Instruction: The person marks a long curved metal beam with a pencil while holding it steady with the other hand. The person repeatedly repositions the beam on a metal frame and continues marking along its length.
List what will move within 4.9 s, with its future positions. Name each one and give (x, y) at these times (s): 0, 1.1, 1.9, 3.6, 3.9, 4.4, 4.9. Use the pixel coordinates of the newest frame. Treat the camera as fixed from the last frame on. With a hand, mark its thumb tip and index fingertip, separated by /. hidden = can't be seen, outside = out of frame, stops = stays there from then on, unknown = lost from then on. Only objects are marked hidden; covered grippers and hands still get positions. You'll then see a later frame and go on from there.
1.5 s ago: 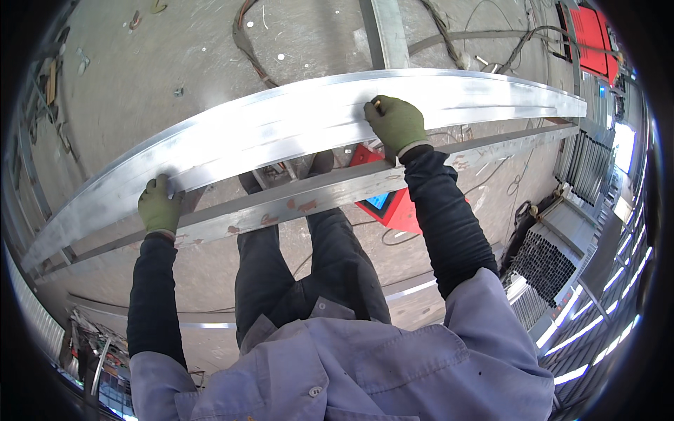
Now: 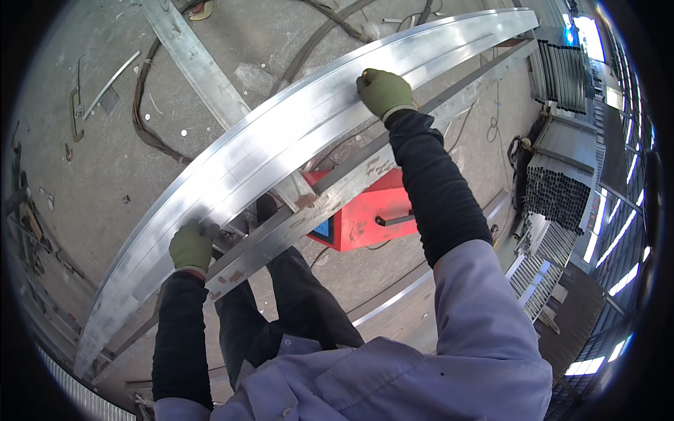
narrow aluminum straightedge bar: (363, 114) (354, 112) (377, 95) (494, 238) (507, 204) (527, 163) (533, 110)
short yellow pencil: (364, 75) (407, 59) (371, 284) hidden hidden hidden hidden
left hand: (215, 228)/(202, 231) (214, 230)/(199, 237) (220, 219)/(204, 207) (408, 319)/(385, 312) (440, 294)/(417, 287) (484, 253)/(467, 249) (500, 188)/(485, 183)
right hand: (360, 78)/(364, 81) (402, 58)/(406, 64) (363, 286)/(365, 281) (433, 317)/(432, 315) (408, 313)/(409, 310) (468, 253)/(466, 250) (509, 177)/(504, 177)

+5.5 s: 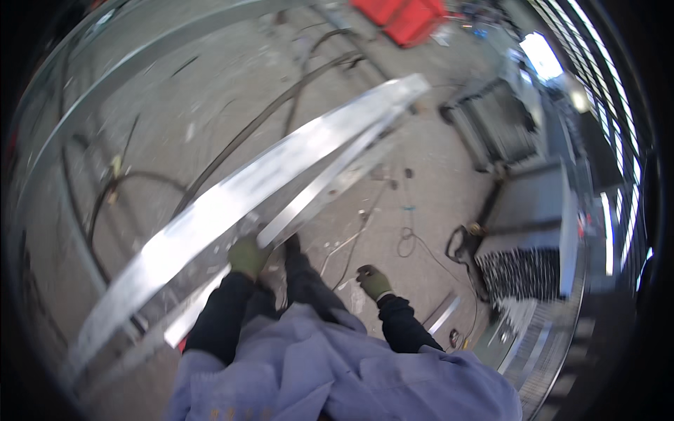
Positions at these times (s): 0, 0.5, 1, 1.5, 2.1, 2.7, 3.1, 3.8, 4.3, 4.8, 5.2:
narrow aluminum straightedge bar: (314, 189) (277, 201) (250, 208) (253, 206) (290, 179) (295, 180) (295, 181) (293, 183) (244, 210) (226, 220) (220, 221)
short yellow pencil: hidden hidden hidden hidden hidden hidden hidden hidden (239, 213) (174, 241) (175, 239)
left hand: (274, 246)/(258, 239) (254, 232)/(245, 219) (220, 234)/(209, 225) (171, 284)/(159, 288) (164, 287)/(154, 289) (164, 289)/(153, 292) (164, 289)/(152, 291) (165, 292)/(155, 294) (169, 275)/(158, 280) stops
right hand: (359, 273)/(358, 271) (298, 189)/(301, 206) (277, 176)/(281, 189) (279, 178)/(283, 191) (272, 183)/(277, 198) (275, 185)/(281, 201) (275, 186)/(281, 202) (272, 194)/(282, 198) (239, 208)/(239, 212) (166, 237)/(173, 242) (169, 234)/(174, 242)

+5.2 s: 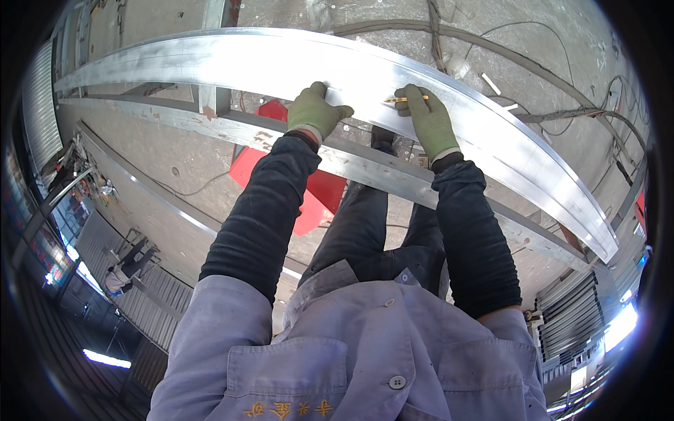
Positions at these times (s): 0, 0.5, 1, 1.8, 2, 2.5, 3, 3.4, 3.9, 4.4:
short yellow pencil: (406, 99) (364, 91) (355, 83) (357, 74) (358, 74) (363, 77) (362, 78) (359, 84) (360, 87) (372, 88)
right hand: (409, 87)/(398, 95) (361, 84)/(362, 86) (349, 77)/(355, 80) (343, 68)/(361, 80) (343, 70)/(361, 82) (351, 72)/(364, 83) (348, 73)/(361, 81) (347, 82)/(356, 86) (348, 83)/(355, 87) (358, 87)/(367, 89)

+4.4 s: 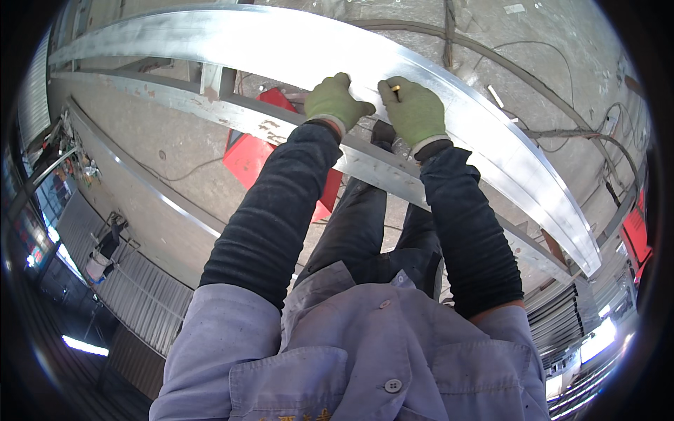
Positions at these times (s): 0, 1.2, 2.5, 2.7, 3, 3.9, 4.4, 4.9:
narrow aluminum straightedge bar: (479, 155) (507, 187) (538, 209) (537, 212) (527, 205) (527, 206) (524, 206) (520, 204)
short yellow pencil: (394, 88) (485, 138) (511, 152) (506, 147) (474, 127) (561, 207) (564, 214) (571, 225)
left hand: (371, 108)/(345, 88) (335, 95)/(311, 78) (470, 160)/(450, 146) (468, 159)/(449, 144) (461, 154)/(445, 140) (455, 149)/(424, 130) (447, 145)/(417, 128) (442, 141)/(411, 124)
right hand: (381, 85)/(388, 88) (483, 143)/(481, 146) (508, 153)/(507, 156) (502, 149)/(501, 152) (473, 133)/(470, 133) (559, 206)/(555, 207) (563, 212)/(559, 215) (570, 222)/(565, 226)

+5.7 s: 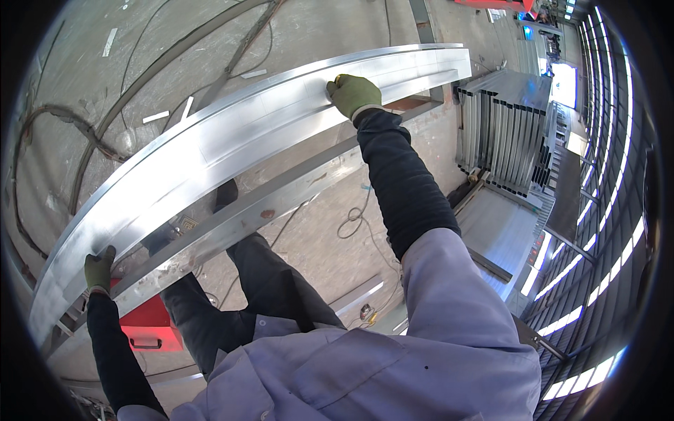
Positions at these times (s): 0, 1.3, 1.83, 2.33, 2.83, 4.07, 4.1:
narrow aluminum straightedge bar: (258, 149) (238, 116) (274, 108) (318, 115) (363, 101) (351, 108) (348, 111)
short yellow pencil: (337, 81) (360, 243) (380, 110) (389, 90) (435, 82) hidden hidden
left hand: (110, 247)/(100, 260) (133, 205)/(127, 225) (127, 183)/(140, 185) (169, 206)/(156, 202) (198, 165)/(203, 171) (239, 145)/(238, 150) (237, 146)/(239, 154)
right hand: (328, 83)/(337, 89) (359, 245)/(354, 240) (380, 103)/(376, 106) (385, 81)/(400, 93) (431, 74)/(445, 87) (424, 73)/(439, 84) (423, 73)/(438, 84)

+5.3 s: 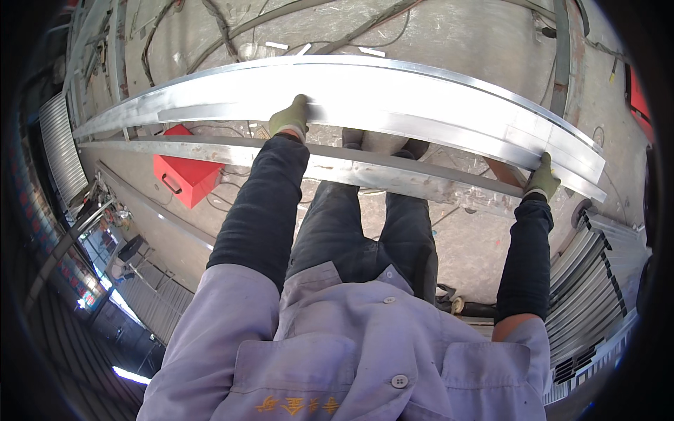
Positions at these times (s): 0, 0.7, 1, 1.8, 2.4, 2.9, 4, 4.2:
narrow aluminum straightedge bar: (390, 123) (386, 123) (386, 122) (404, 126) (416, 125) (376, 121) (338, 117) (338, 117)
short yellow pencil: hidden hidden hidden hidden (498, 160) (404, 105) (341, 105) (341, 106)
left hand: (305, 98)/(302, 113) (307, 97)/(304, 112) (308, 97)/(306, 112) (310, 106)/(299, 124) (312, 104)/(294, 125) (323, 109)/(307, 117) (328, 108)/(311, 124) (328, 108)/(311, 123)
right hand: (544, 152)/(554, 174) (546, 152)/(553, 174) (548, 151)/(553, 174) (539, 168)/(554, 174) (494, 151)/(483, 147) (402, 98)/(399, 103) (333, 103)/(339, 101) (335, 105)/(341, 103)

